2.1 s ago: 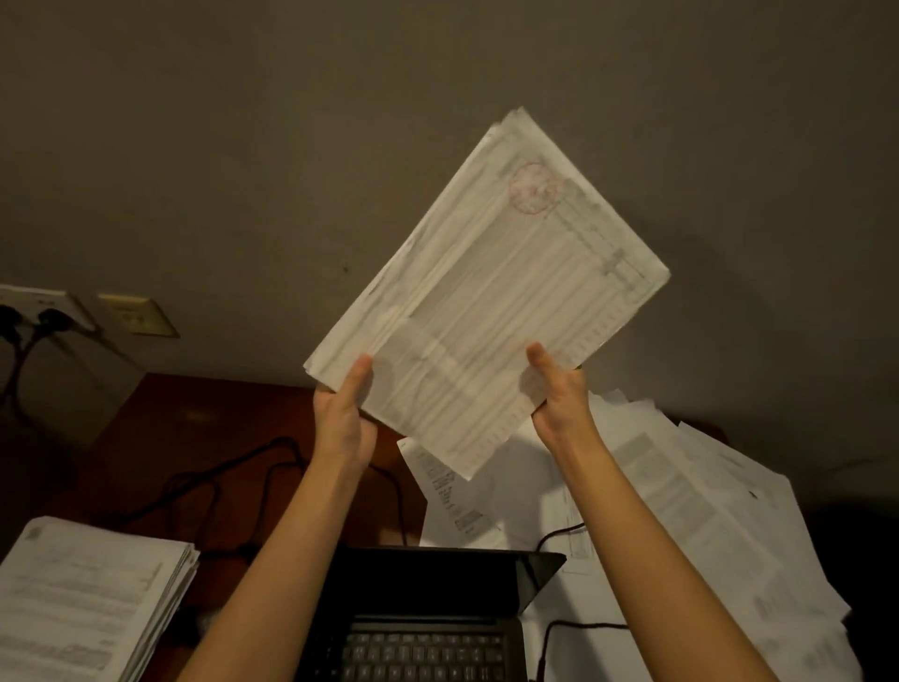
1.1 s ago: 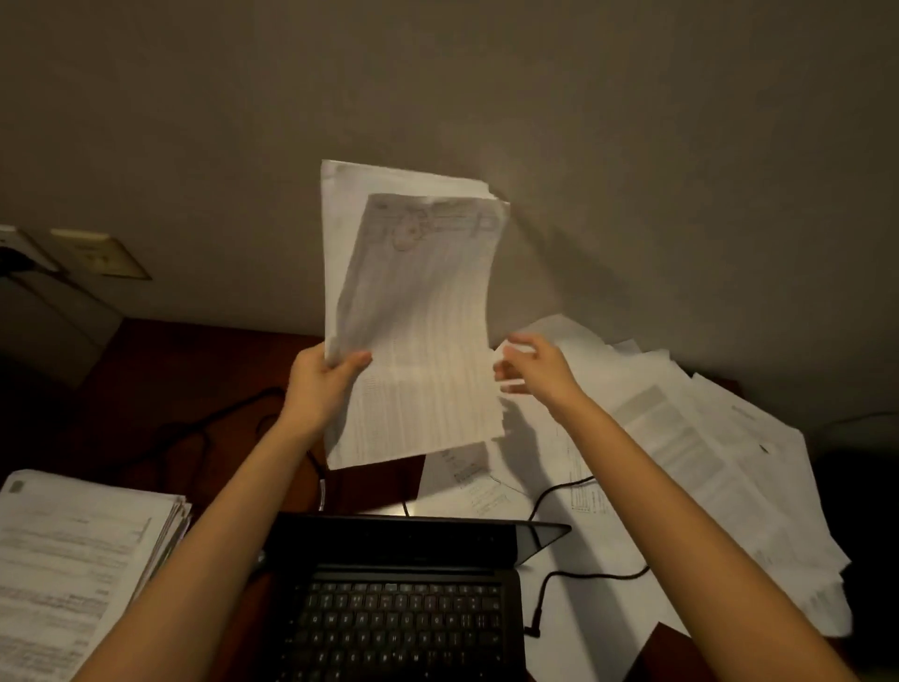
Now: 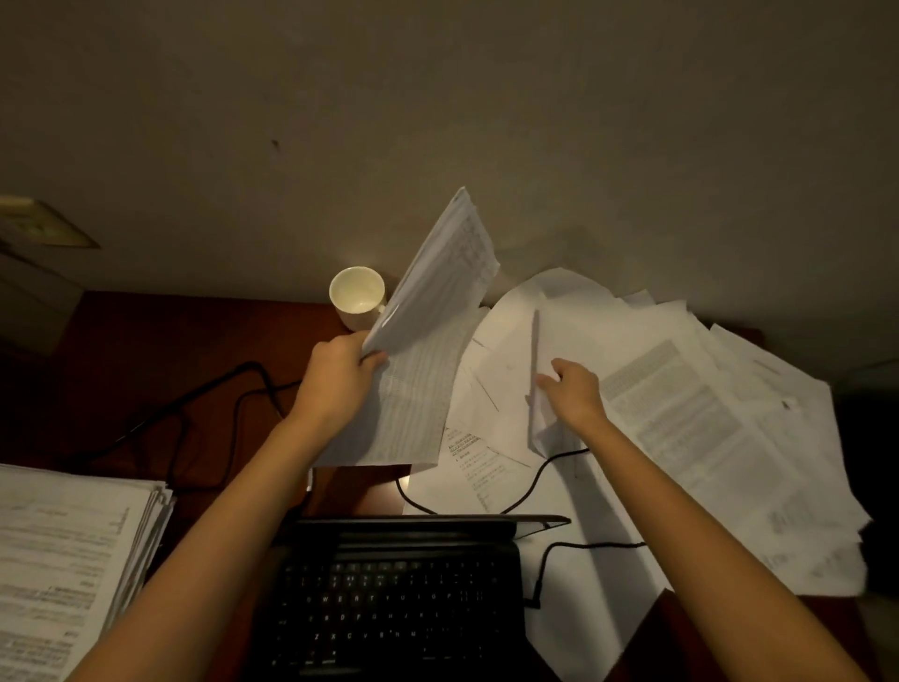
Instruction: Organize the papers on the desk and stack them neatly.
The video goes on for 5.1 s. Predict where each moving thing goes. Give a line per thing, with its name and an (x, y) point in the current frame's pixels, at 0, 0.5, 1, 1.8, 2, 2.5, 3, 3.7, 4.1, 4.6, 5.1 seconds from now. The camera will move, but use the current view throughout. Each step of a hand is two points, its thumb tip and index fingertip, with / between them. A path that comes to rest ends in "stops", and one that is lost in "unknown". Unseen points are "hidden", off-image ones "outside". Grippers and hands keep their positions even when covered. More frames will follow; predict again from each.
stack of white papers: (419, 337) (532, 254) (560, 340) (645, 376) (633, 431) (636, 477) (629, 504) (617, 551) (595, 557) (619, 578) (618, 554)
creased white sheet: (545, 387) (600, 358) (603, 356) (638, 355) (630, 428) (634, 474) (627, 504) (614, 549) (585, 546) hidden hidden
sheet printed with a dense table: (695, 436) (695, 436) (695, 436) (695, 436) (712, 427) (787, 400) outside (848, 566) (708, 594) (657, 606) (620, 556)
left hand: (382, 347)/(385, 341) (493, 342)/(513, 312) (569, 363)/(569, 346) (621, 370)/(616, 339) (604, 434)/(592, 414) (595, 491)/(580, 458) (591, 521)/(576, 482) (582, 575)/(548, 535) (581, 565)/(557, 549) (580, 584)/(569, 558) (578, 569)/(562, 541)
right hand: (539, 371)/(546, 386) (622, 230)/(616, 249) (724, 240)/(675, 253) (696, 456)/(756, 416) (710, 455)/(764, 428) (811, 405)/(817, 400) outside (819, 607)/(807, 597) (713, 655)/(711, 652) (739, 679)/(742, 679) (714, 538)/(724, 521)

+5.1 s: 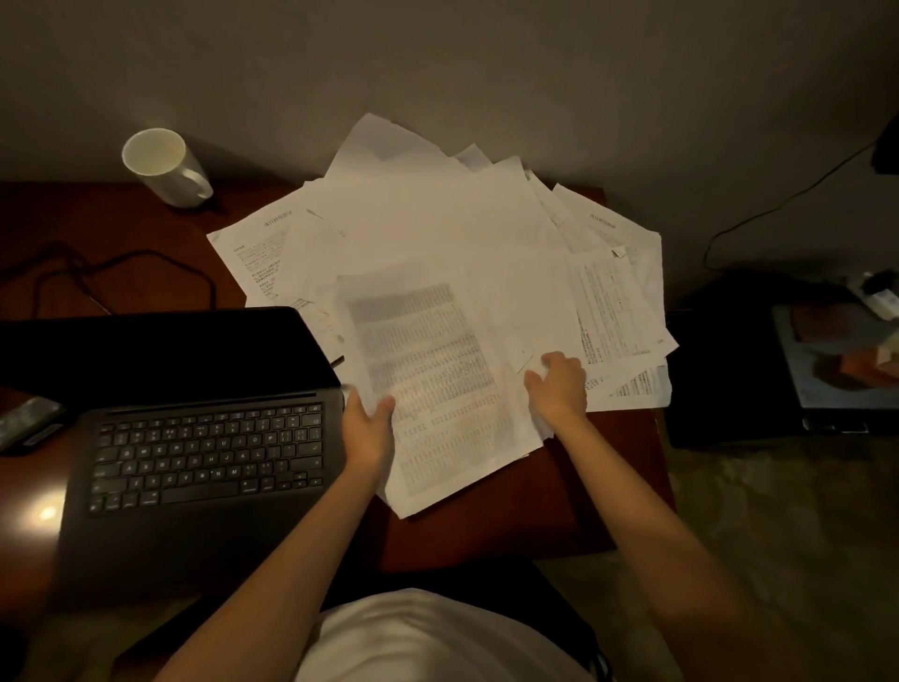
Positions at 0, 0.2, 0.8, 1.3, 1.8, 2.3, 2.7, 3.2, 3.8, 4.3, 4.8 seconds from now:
stack of white papers: (433, 387) (430, 353) (436, 355) (436, 373) (440, 382) (429, 373) (397, 350) (407, 353) (414, 363) (422, 368) (412, 359)
sheet printed with a dense table: (433, 387) (430, 354) (436, 356) (436, 373) hidden hidden hidden hidden hidden hidden hidden
white sheets with a grey text band: (520, 302) (524, 300) (538, 292) (620, 234) (451, 375) (428, 369) (397, 347) (404, 346) (414, 363) hidden hidden
blank white sheet: hidden hidden hidden hidden hidden (447, 244) (452, 256) (457, 256) (500, 229) (428, 363) (416, 357)
left hand: (391, 400)/(382, 381) (390, 378)/(385, 356) (396, 370)/(384, 349) (402, 387)/(388, 367) (396, 392)/(381, 379) (396, 383)/(375, 375) (380, 370)/(352, 365) (383, 376)/(359, 366) (376, 374)/(363, 371) (402, 377)/(398, 382) (389, 377)/(379, 379)
right hand: (530, 369)/(545, 357) (547, 341)/(584, 324) (600, 275)/(611, 274) (637, 305)/(639, 317) (488, 424)/(492, 433) (476, 428)/(484, 485) (516, 314)/(528, 302) (511, 265)/(514, 265) (568, 296)/(572, 290) (510, 402)/(517, 393) (500, 271)/(514, 262)

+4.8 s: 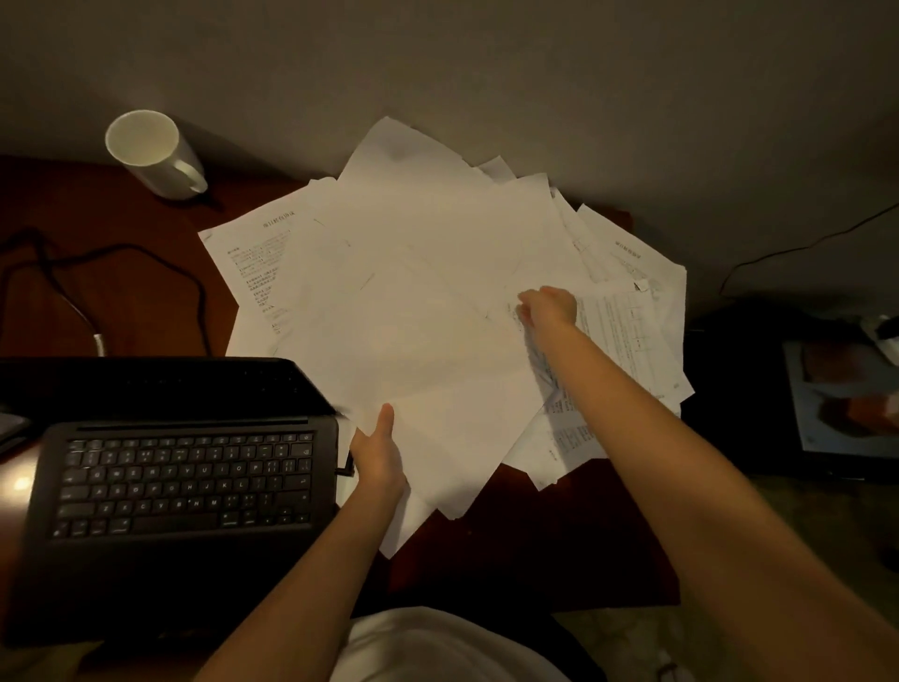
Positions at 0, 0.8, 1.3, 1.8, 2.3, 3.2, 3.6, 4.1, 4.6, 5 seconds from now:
stack of white papers: (414, 387) (422, 388) (412, 403) (415, 388) (424, 389) (432, 399) (413, 417) (423, 406) (478, 445) (476, 449)
blank white sheet: (419, 387) (426, 387) (397, 414) hidden hidden hidden hidden hidden hidden hidden
blank white sheet: (428, 232) (523, 200) (467, 348) (422, 395) (426, 393) (433, 418) (395, 432) hidden hidden hidden
printed text sheet: hidden hidden hidden hidden (466, 319) (577, 296) (499, 340) (426, 401) (477, 441) (475, 444)
left hand: (388, 406)/(377, 404) (391, 407)/(381, 407) (367, 388)/(383, 398) (400, 418)/(386, 409) (400, 418)/(385, 407) (373, 413)/(379, 415) (362, 408)/(390, 403) (413, 439)/(401, 420) (473, 488)/(447, 470) (474, 493)/(446, 482)
right hand: (516, 299)/(532, 291) (571, 272)/(574, 270) (488, 412)/(497, 407) (540, 389)/(558, 378) (518, 335)/(532, 353) (701, 330)/(687, 318) (575, 421)/(561, 415) (497, 473)/(488, 472) (629, 425)/(617, 424) (625, 385)/(627, 374)

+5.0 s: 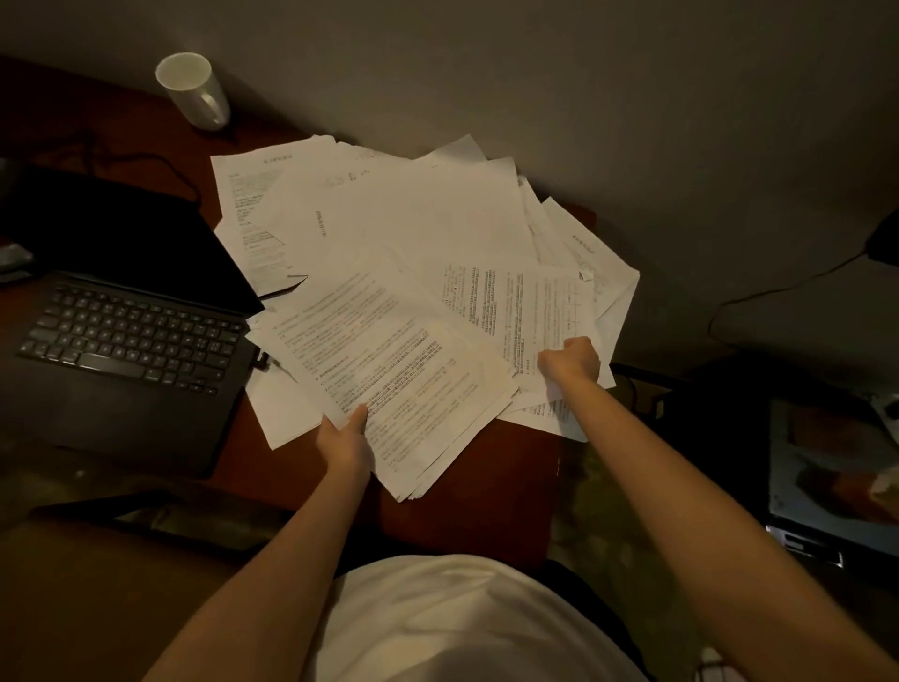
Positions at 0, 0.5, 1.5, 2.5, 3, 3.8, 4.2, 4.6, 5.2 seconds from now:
stack of white papers: (382, 377) (383, 374) (382, 371) (388, 374) (386, 374) (380, 379) (383, 378) (430, 363) (433, 362)
text sheet with bold paragraphs: (506, 321) (511, 321) (506, 225) (401, 370) (400, 377) hidden hidden hidden hidden
text sheet with a QR code: hidden hidden (513, 332) (513, 332) (530, 300) (391, 350) (390, 364) (440, 358) (446, 357)
double-sided printed sheet: (555, 412) (555, 412) (555, 412) (555, 412) (555, 412) (555, 412) (555, 412) (600, 381) (684, 327)
left hand: (365, 411)/(349, 401) (364, 406)/(346, 398) (364, 404)/(347, 397) (368, 389)/(354, 396) (369, 388)/(355, 397) (331, 387)/(356, 397) (375, 394)/(355, 394) (428, 389)/(411, 385) (427, 389)/(407, 388)
right hand: (542, 358)/(550, 352) (535, 345)/(590, 337) (563, 272)/(563, 266) (536, 359)/(591, 339) (601, 273)/(597, 288) (466, 402)/(466, 391) (545, 387)/(546, 389) (583, 378)/(590, 387) (703, 315)/(705, 329)

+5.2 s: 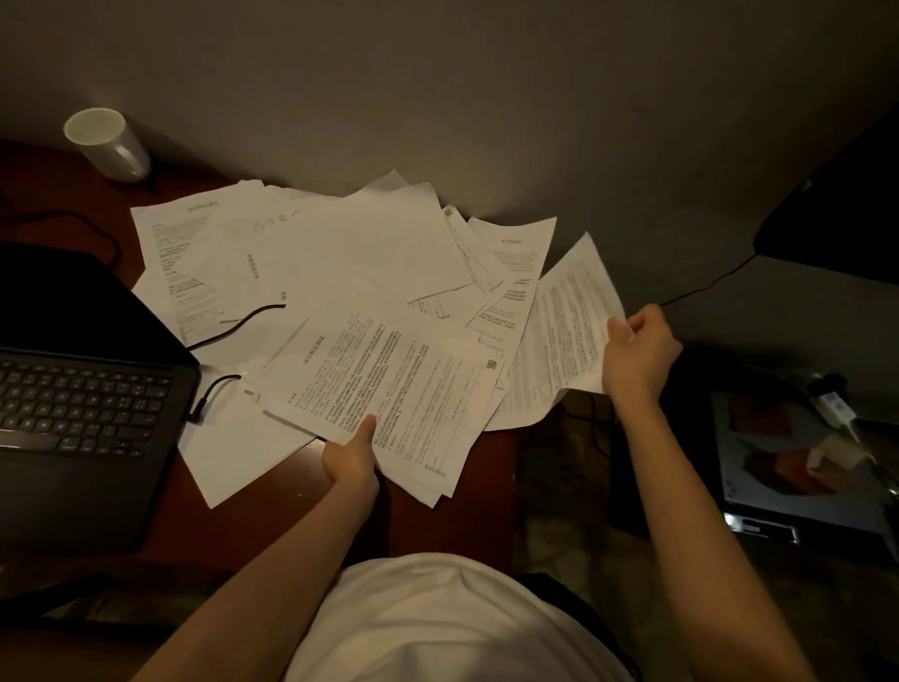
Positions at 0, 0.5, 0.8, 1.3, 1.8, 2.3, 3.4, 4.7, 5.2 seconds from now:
stack of white papers: (379, 394) (381, 390) (381, 391) (378, 394) (381, 395) (362, 384) (366, 376) (368, 380) (369, 392)
double-sided printed sheet: (562, 330) (565, 304) (549, 303) (475, 253) (377, 390) (344, 346) (340, 305) hidden hidden
pair of blank white sheets: (368, 246) (368, 246) (368, 246) (368, 246) (368, 246) (368, 246) (399, 211) (388, 350) (386, 272)
left hand: (375, 422)/(356, 423) (372, 422)/(356, 421) (351, 411)/(358, 414) (337, 408)/(360, 412) (360, 415)/(357, 416) (355, 413)/(343, 417) (354, 402)/(343, 406) (371, 409)/(362, 414) (361, 416)/(348, 417)
right hand: (621, 319)/(624, 332) (602, 340)/(611, 325) (579, 343)/(596, 316) (526, 341)/(531, 328) (468, 429)/(468, 420) (469, 319)/(487, 298) (488, 213)/(494, 230) (456, 316)/(458, 322) (479, 297)/(473, 296)

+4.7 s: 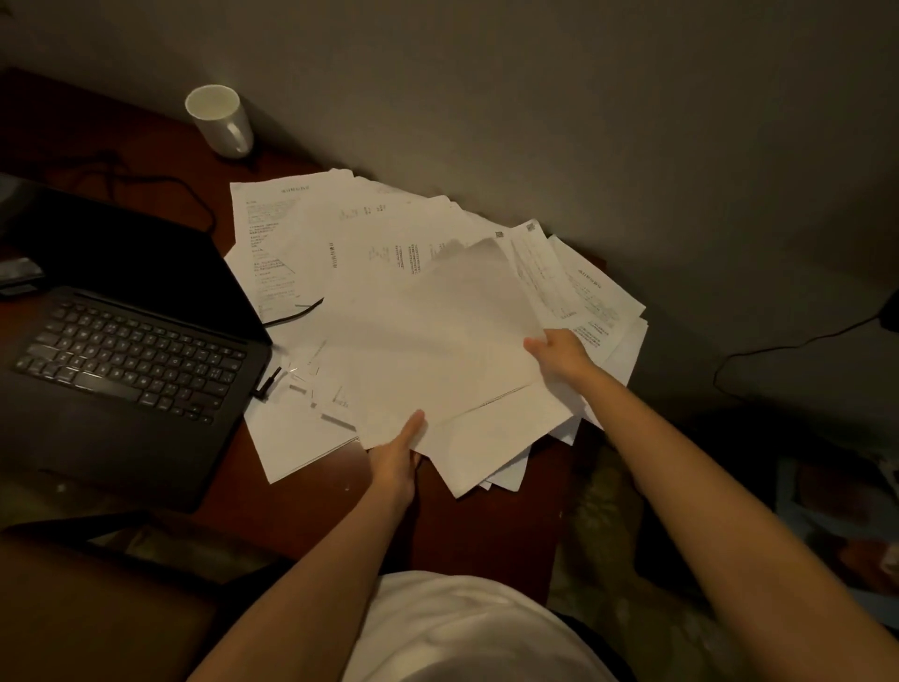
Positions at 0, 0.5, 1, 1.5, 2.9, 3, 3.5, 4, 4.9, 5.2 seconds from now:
stack of white papers: (428, 387) (426, 398) (411, 380) (424, 373) (531, 374) (535, 370) (525, 367) (512, 364) (494, 355) (475, 323)
pair of blank white sheets: (457, 363) (470, 286) (416, 371) (427, 383) hidden hidden hidden hidden hidden hidden
left hand: (428, 417)/(416, 419) (416, 422)/(401, 419) (412, 408)/(402, 425) (387, 412)/(384, 401) (490, 355)/(465, 300) (494, 345)/(480, 279) (492, 330)/(460, 283) (451, 335)/(434, 312) (444, 370)/(427, 357) (385, 369)/(377, 368)
right hand: (528, 338)/(527, 343) (557, 324)/(549, 321) (479, 453)/(478, 458) (497, 382)/(541, 340) (572, 391)/(604, 370) (574, 389)/(615, 363) (559, 382)/(584, 357) (538, 400)/(555, 386) (522, 411)/(531, 402) (512, 387)/(528, 368)

